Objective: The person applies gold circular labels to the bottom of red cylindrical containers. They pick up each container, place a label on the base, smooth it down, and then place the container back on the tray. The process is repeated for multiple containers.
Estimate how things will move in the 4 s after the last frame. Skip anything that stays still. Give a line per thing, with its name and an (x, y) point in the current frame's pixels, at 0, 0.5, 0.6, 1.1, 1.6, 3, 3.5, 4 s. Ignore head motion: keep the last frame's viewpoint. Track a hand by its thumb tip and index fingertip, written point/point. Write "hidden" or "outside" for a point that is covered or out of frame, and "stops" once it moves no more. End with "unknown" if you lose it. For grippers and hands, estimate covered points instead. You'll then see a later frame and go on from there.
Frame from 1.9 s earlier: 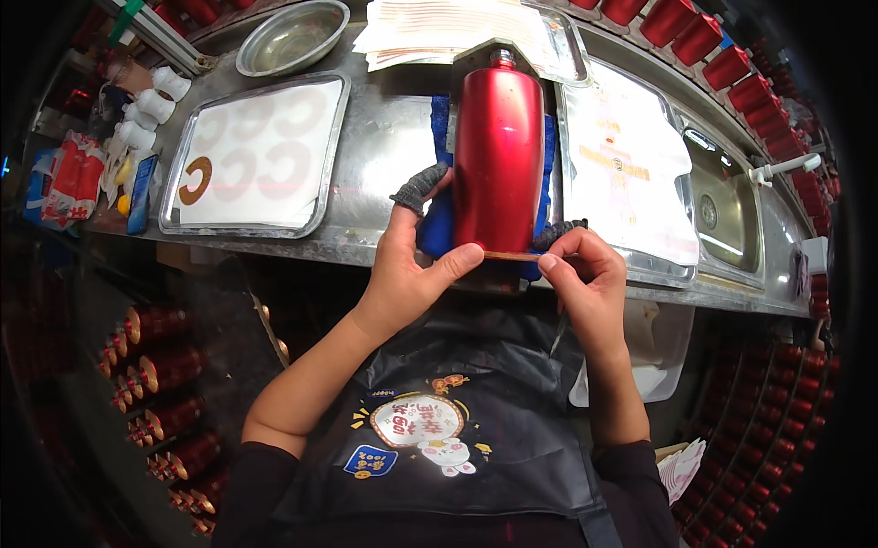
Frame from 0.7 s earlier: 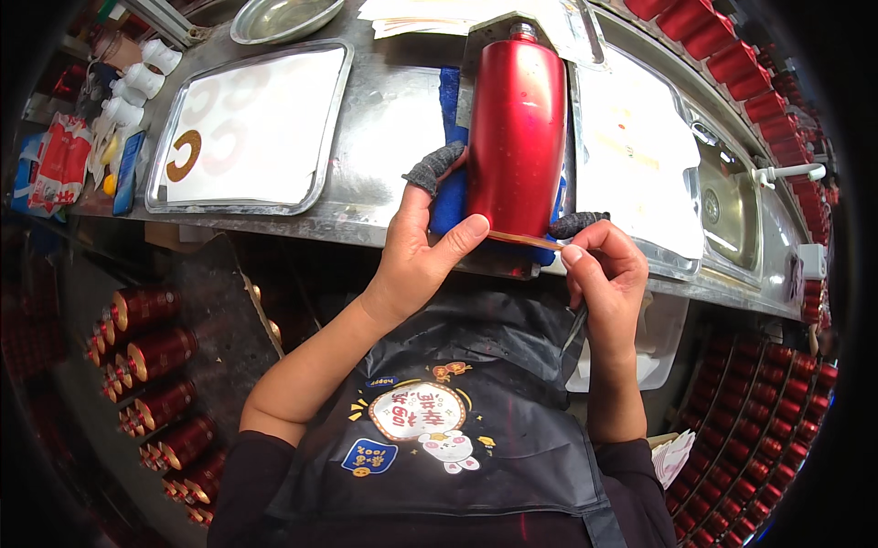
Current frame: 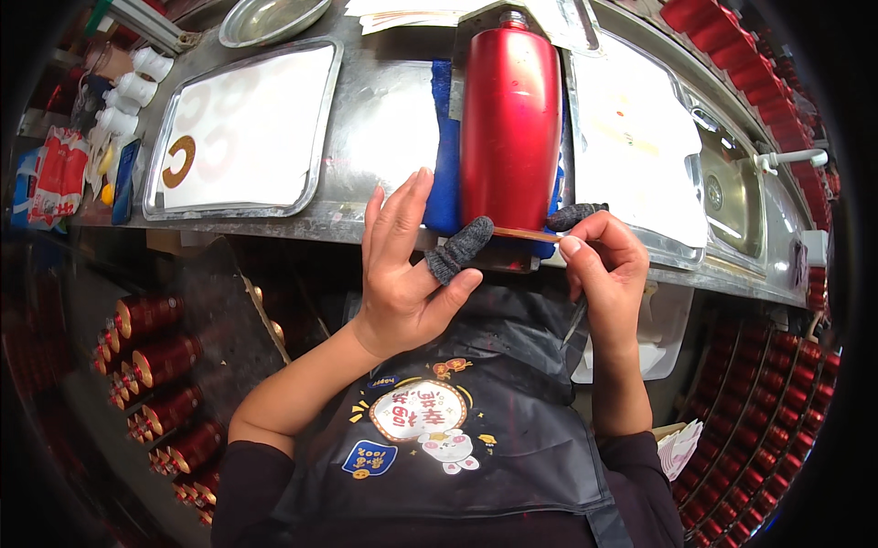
red bottle: (512, 126) (509, 128) (507, 126) (518, 112) (504, 127) (494, 127) (505, 125) (498, 127)
thin gold strip decal: (523, 234) (516, 233) (521, 234) (515, 235) (509, 237) (508, 235) (500, 233) (515, 233)
left hand: (473, 274)/(468, 233) (463, 269)/(457, 235) (466, 269)/(455, 240) (514, 246)/(505, 226) (460, 268)/(454, 222) (452, 262)/(452, 226) (493, 250)/(484, 242) (446, 255)/(463, 226)
right hand: (564, 241)/(570, 252) (558, 236)/(563, 245) (558, 237)/(564, 247) (561, 234)/(565, 243) (565, 250)/(574, 259) (560, 245)/(568, 252) (549, 234)/(556, 240) (564, 242)/(570, 250)

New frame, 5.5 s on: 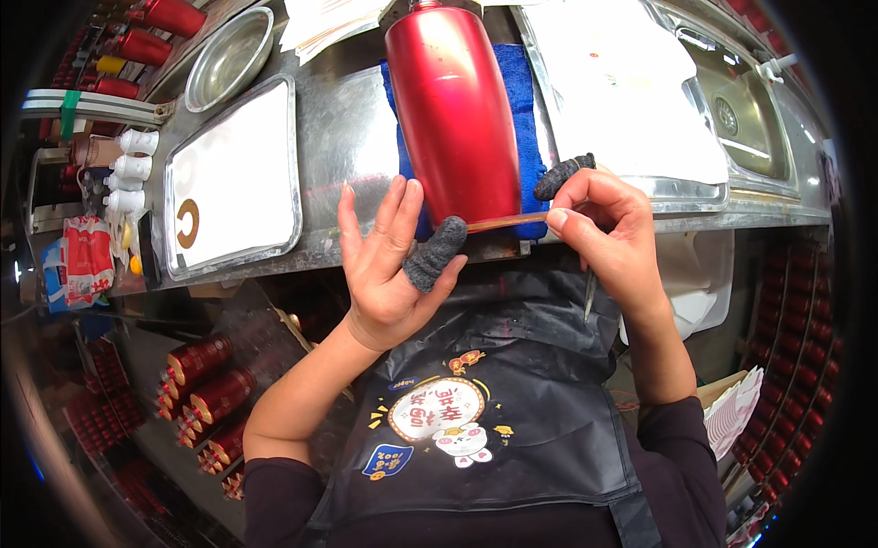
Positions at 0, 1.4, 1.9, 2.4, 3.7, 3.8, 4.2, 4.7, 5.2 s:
thin gold strip decal: (502, 222) (492, 223) (480, 230) (490, 225) (470, 229) (452, 232) (470, 233) (493, 226) (493, 226)
dark blue squeegee card: (590, 295) (568, 296) (584, 308) (566, 293) (530, 317) (514, 314) (520, 315) stops
left hand: (451, 257)/(453, 227) (473, 226)/(470, 185) (434, 261)/(425, 228) (466, 228)/(468, 188) (463, 239)/(416, 156) (447, 237)/(402, 151) (441, 229)/(405, 157) (447, 232)/(418, 165) (441, 234)/(417, 167)
right hand: (552, 215)/(559, 221) (523, 223)/(531, 227) (540, 227)/(549, 233) (522, 217)/(529, 222) (510, 227)/(521, 212) (485, 230)/(516, 201) (480, 234)/(516, 190) (475, 235)/(514, 187) (480, 227)/(515, 189)

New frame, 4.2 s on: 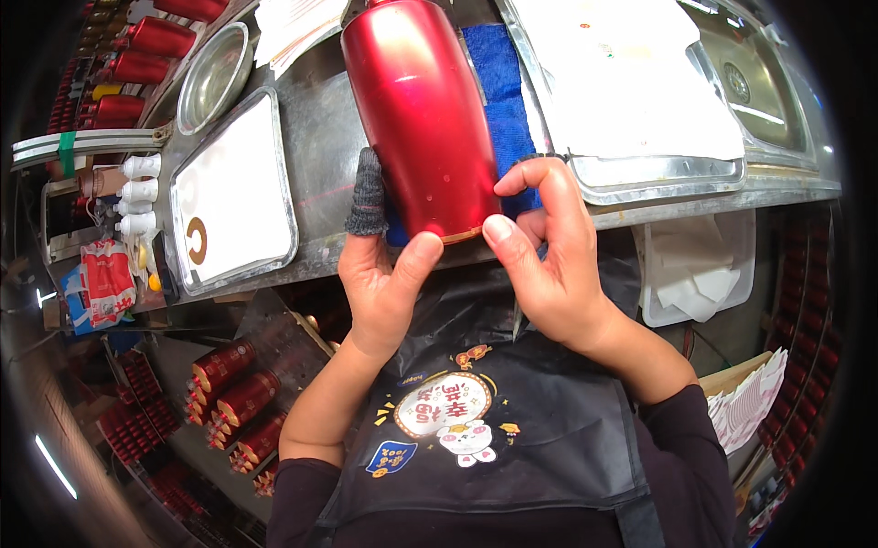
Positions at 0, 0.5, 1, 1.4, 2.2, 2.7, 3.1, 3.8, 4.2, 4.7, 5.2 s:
red bottle: (421, 116) (420, 115) (421, 115) (422, 118) (425, 114) (424, 116) (428, 114) (436, 113) (435, 113) (443, 111) (434, 114)
thin gold strip decal: (461, 236) (485, 227) (484, 227) (459, 235) (443, 235) (453, 233) (467, 231) (473, 232) (475, 229) (485, 227) (473, 230)
dark blue squeegee card: (517, 319) (518, 316) (518, 313) (518, 310) (500, 320) (509, 316) (540, 309) (531, 352) (534, 359) (540, 360) (523, 316)
left hand: (430, 235)/(388, 161) (435, 237)/(402, 168) (428, 241)/(401, 170) (435, 254)/(391, 181) (453, 279)/(427, 233) (449, 276)/(425, 233) (450, 276)/(426, 233) (455, 275)/(439, 235) (455, 276)/(439, 230) (455, 275)/(433, 225) unknown
right hand: (471, 236)/(506, 186) (465, 238)/(503, 183) (470, 228)/(505, 185) (485, 225)/(508, 188) (475, 220)/(503, 175) (489, 216)/(505, 176) (500, 218)/(509, 175) (522, 263)/(503, 218) (519, 273)/(506, 229) (516, 263)/(508, 234) (504, 224)/(512, 221)

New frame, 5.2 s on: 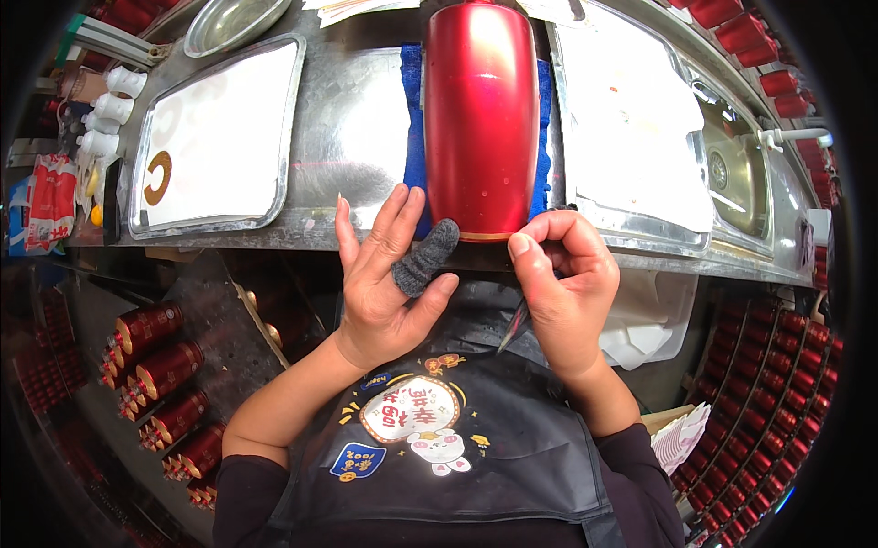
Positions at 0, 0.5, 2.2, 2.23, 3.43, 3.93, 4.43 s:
thin gold strip decal: (483, 237) (478, 238) (473, 234) (476, 235) (452, 233) (456, 237) (460, 240)
right hand: (513, 238)/(522, 237) (507, 242)/(516, 239) (491, 231)/(515, 228) (493, 229)/(516, 226) (521, 247)/(528, 217) (498, 288)/(487, 267) (502, 288)/(504, 258)

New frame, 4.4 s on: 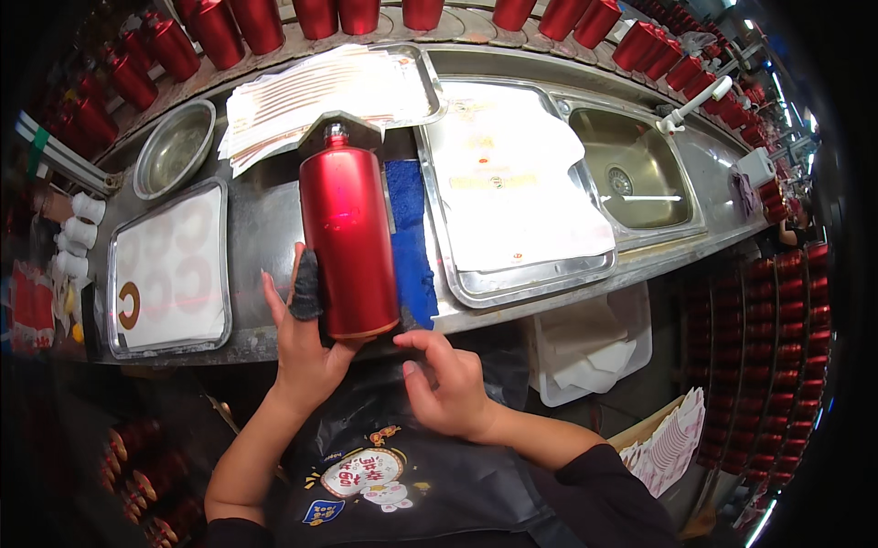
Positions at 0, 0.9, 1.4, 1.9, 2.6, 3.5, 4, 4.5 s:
gold-lettered label decal: (480, 123) (532, 123) (534, 116) (489, 197) (333, 233) (327, 240) (327, 235) (317, 237)
dark blue squeegee card: hidden (574, 181) (573, 168) (664, 240) (464, 259) hidden hidden hidden
left hand: (370, 328)/(331, 259) (378, 336)/(368, 280) (382, 335)/(355, 266) (388, 330)/(334, 243) (327, 282)/(285, 220) (381, 343)/(318, 235) (336, 289)/(308, 229) (330, 299)/(288, 247)
right hand: (411, 363)/(401, 340) (561, 148)/(589, 142) (576, 118)/(579, 119) (575, 138)/(586, 127) (392, 183)/(410, 150) (384, 289)/(375, 196) (378, 304)/(367, 213) (357, 284)/(340, 192)

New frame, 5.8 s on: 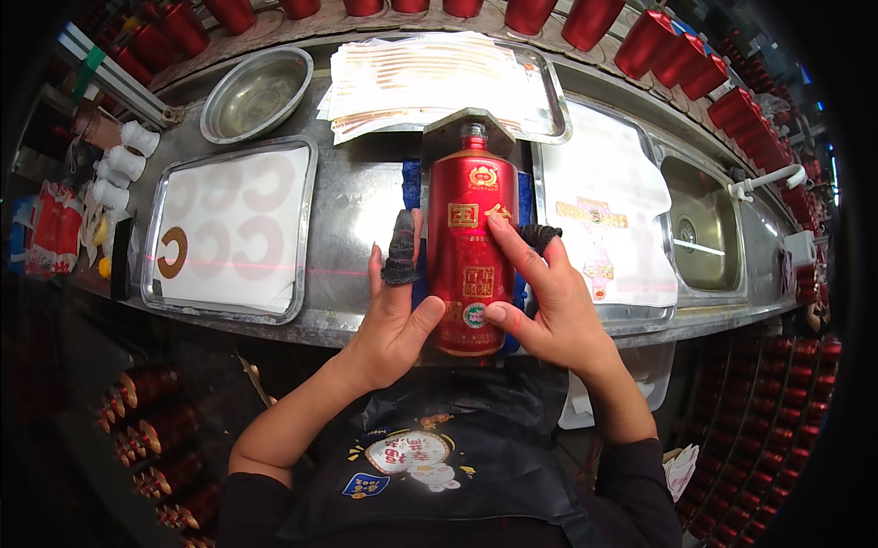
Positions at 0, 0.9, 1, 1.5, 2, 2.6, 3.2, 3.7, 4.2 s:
dark blue squeegee card: hidden hidden hidden hidden hidden hidden (580, 273) (465, 253) (526, 167)
left hand: (442, 302)/(410, 219) (465, 323)/(453, 226) (466, 326)/(454, 228) (466, 322)/(460, 230) (446, 312)/(432, 217) unknown
right hand: (484, 315)/(490, 224) (484, 312)/(489, 220) (487, 314)/(494, 218) (486, 312)/(489, 222) (496, 316)/(501, 224) (492, 330)/(502, 226) (585, 264)/(584, 226) (474, 232)/(457, 204) (526, 171)/(541, 150)

